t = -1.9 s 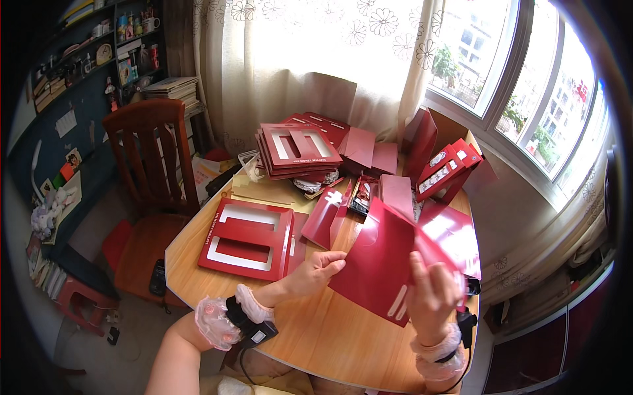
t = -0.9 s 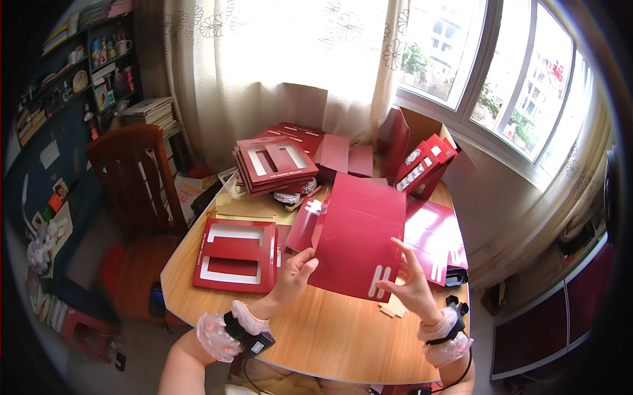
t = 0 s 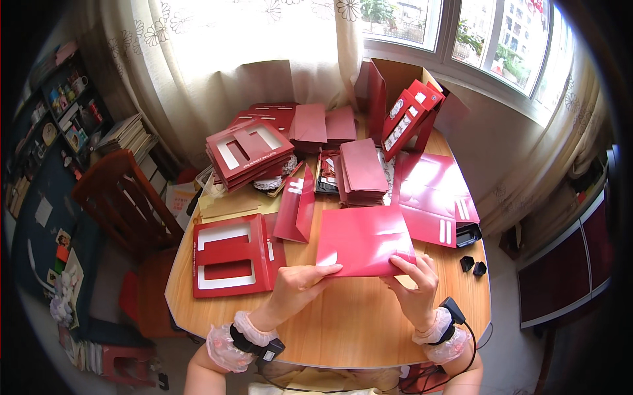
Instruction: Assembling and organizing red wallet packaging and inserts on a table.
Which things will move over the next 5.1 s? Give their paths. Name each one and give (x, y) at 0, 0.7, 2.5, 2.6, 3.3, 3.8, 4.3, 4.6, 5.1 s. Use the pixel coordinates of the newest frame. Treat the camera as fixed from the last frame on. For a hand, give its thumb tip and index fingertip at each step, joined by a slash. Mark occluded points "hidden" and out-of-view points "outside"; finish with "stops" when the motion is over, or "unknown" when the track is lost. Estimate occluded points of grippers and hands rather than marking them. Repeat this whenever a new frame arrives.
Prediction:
red cardboard insert with two white strips: (364, 242) (367, 252) (365, 264) (364, 269) (356, 283) (353, 285) (359, 280) (358, 286) (365, 274)
left hand: (333, 280)/(338, 264) (334, 293)/(350, 284) (318, 271)/(327, 253) (317, 269)/(322, 248) (331, 287)/(338, 268) (333, 282)/(337, 274) (331, 282)/(337, 267) (333, 281)/(339, 262) (342, 310)/(352, 280)
right hand: (386, 275)/(392, 257) (374, 291)/(367, 280) (425, 273)/(423, 269) (424, 273)/(423, 270) (406, 261)/(405, 259) (401, 263)/(399, 252) (381, 294)/(382, 278) (382, 296)/(383, 285) (395, 280)/(406, 269)

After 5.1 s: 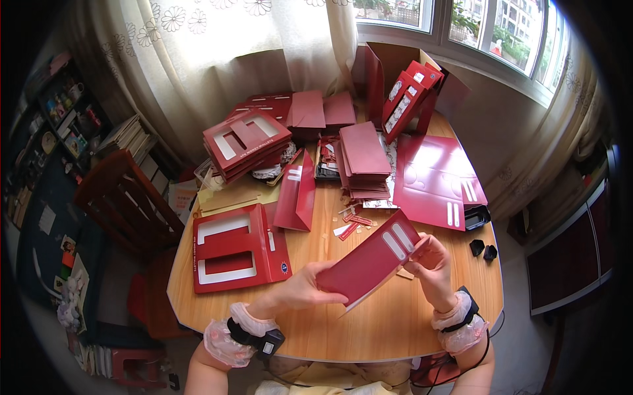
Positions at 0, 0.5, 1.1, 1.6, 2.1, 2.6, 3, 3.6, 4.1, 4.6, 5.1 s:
red cardboard insert with two white strips: (369, 262) (369, 265) (364, 283) (355, 295) (366, 324) (363, 330) (338, 290) (366, 290) (385, 269) (310, 191) (292, 196)
left hand: (346, 300)/(356, 268) (312, 283)/(341, 262) (354, 297)/(357, 270) (357, 282)/(361, 274) (350, 300)/(358, 286) (355, 308)/(355, 307) (326, 272)/(325, 273) (339, 274)/(349, 271) (335, 267)/(358, 254) (302, 225)/(295, 206) (285, 219)/(277, 201)
right hand: (402, 266)/(412, 255) (400, 267)/(412, 252) (384, 275)/(394, 241) (373, 290)/(372, 293) (371, 309)/(381, 318) (372, 314)/(382, 317) (402, 281)/(413, 292) (397, 265)/(398, 275) (420, 242)/(420, 255) (436, 228)/(424, 242) (414, 243)/(406, 257)

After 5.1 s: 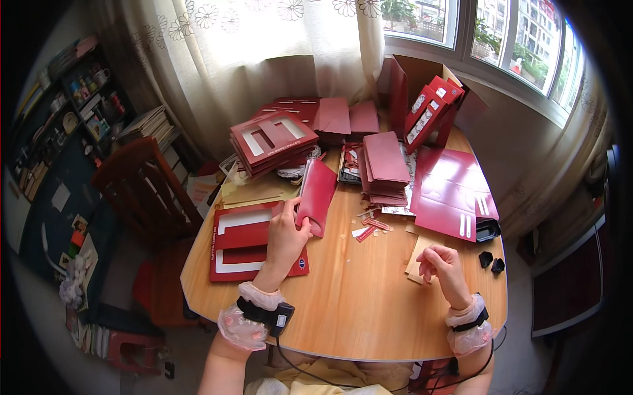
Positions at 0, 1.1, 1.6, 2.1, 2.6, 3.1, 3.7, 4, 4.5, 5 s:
red cardboard insert with two white strips: (444, 194) (444, 194) (446, 192) (372, 231) (378, 218) (377, 224) (377, 236) (385, 231) (374, 252) (388, 246)
left hand: (306, 217)/(300, 199) (323, 230)/(330, 220) (321, 228)/(326, 203) (354, 254)/(339, 205) (361, 269)/(364, 222) (360, 265)/(367, 245) (357, 262)/(365, 243) (362, 263)/(370, 238) (359, 273)/(372, 265) (343, 258)/(355, 250)
right hand: (427, 249)/(419, 262) (451, 241)/(457, 219) (464, 221)/(463, 218) (390, 290)/(387, 283) (398, 278)/(415, 231) (406, 266)/(417, 244) (415, 269)/(417, 263) (416, 271)/(413, 270) (408, 285)/(404, 283) (424, 277)/(422, 273)

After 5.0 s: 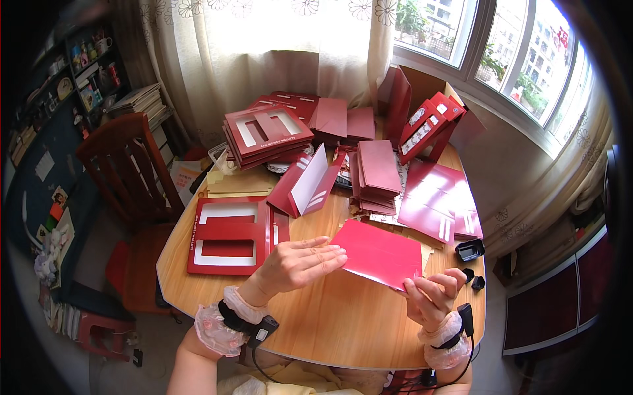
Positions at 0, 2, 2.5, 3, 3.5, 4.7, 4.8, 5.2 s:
red cardboard insert with two white strips: (378, 254) (376, 284) (364, 286) (358, 307) (342, 327) (367, 296) (366, 295) (366, 291)
left hand: (329, 261)/(342, 254) (331, 263)/(351, 260) (343, 280)/(350, 260) (352, 296)/(347, 296) (360, 309)/(356, 310) (343, 277)/(344, 277) (342, 274)/(342, 275) (339, 268)/(340, 268)
right hand: (408, 288)/(407, 284) (413, 274)/(405, 266) (417, 272)/(399, 259) (383, 290)/(386, 293) (362, 305)/(363, 311) (397, 278)/(395, 285) (396, 277)/(395, 284) (406, 273)/(405, 280)

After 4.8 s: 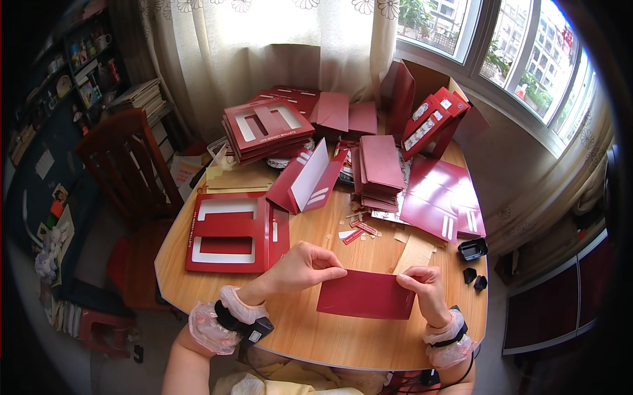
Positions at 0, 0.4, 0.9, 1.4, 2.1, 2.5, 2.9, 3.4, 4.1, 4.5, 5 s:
red cardboard insert with two white strips: (366, 294) (365, 293) (356, 276) (361, 276) (365, 268) (359, 201) (327, 172) (322, 177) (326, 182) stops
red cardboard insert with two white strips: (431, 198) (431, 198) (431, 198) (431, 198) (431, 198) (431, 198) (431, 198) (431, 198) (431, 198) (435, 194) (382, 236)
left hand: (342, 273)/(342, 274) (339, 267)/(340, 267) (326, 247)/(327, 247) (329, 243)/(330, 240) (359, 272)/(358, 246) (321, 211)/(320, 187) (297, 198)/(302, 172) (302, 182)/(303, 167) (325, 208)/(307, 169) (334, 211)/(322, 176) (360, 246)/(351, 211)
right hand: (397, 277)/(396, 283) (408, 272)/(406, 280) (417, 266)/(416, 274) (403, 278)/(401, 287) (375, 304)/(372, 300) (372, 298)/(372, 296) (369, 300)/(371, 298) (369, 301)/(371, 298) (426, 234)/(433, 216) (428, 228)/(431, 217) (389, 286)/(386, 276)

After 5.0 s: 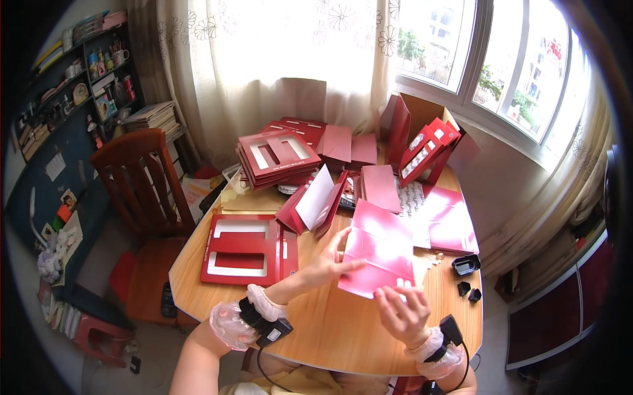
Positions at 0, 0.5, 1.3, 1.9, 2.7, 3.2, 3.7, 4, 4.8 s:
red cardboard insert with two white strips: (379, 251) (366, 243) (366, 254) (366, 258) (359, 265) (376, 260) (381, 261) (372, 260) (368, 254)
left hand: (360, 262)/(352, 233) (348, 278)/(356, 253) (347, 284)/(354, 269) (348, 279)/(354, 267) (350, 292)/(364, 283) (337, 278)/(352, 270) (330, 268)/(341, 257) (336, 274)/(348, 268) (340, 278)/(350, 273)
right hand: (387, 296)/(383, 287) (386, 293)/(400, 253) (388, 290)/(395, 274) (395, 292)/(394, 282) (384, 301)/(379, 292) (399, 296)/(397, 289) (403, 295)/(401, 289) (398, 294)/(396, 285) (407, 282)/(405, 273)

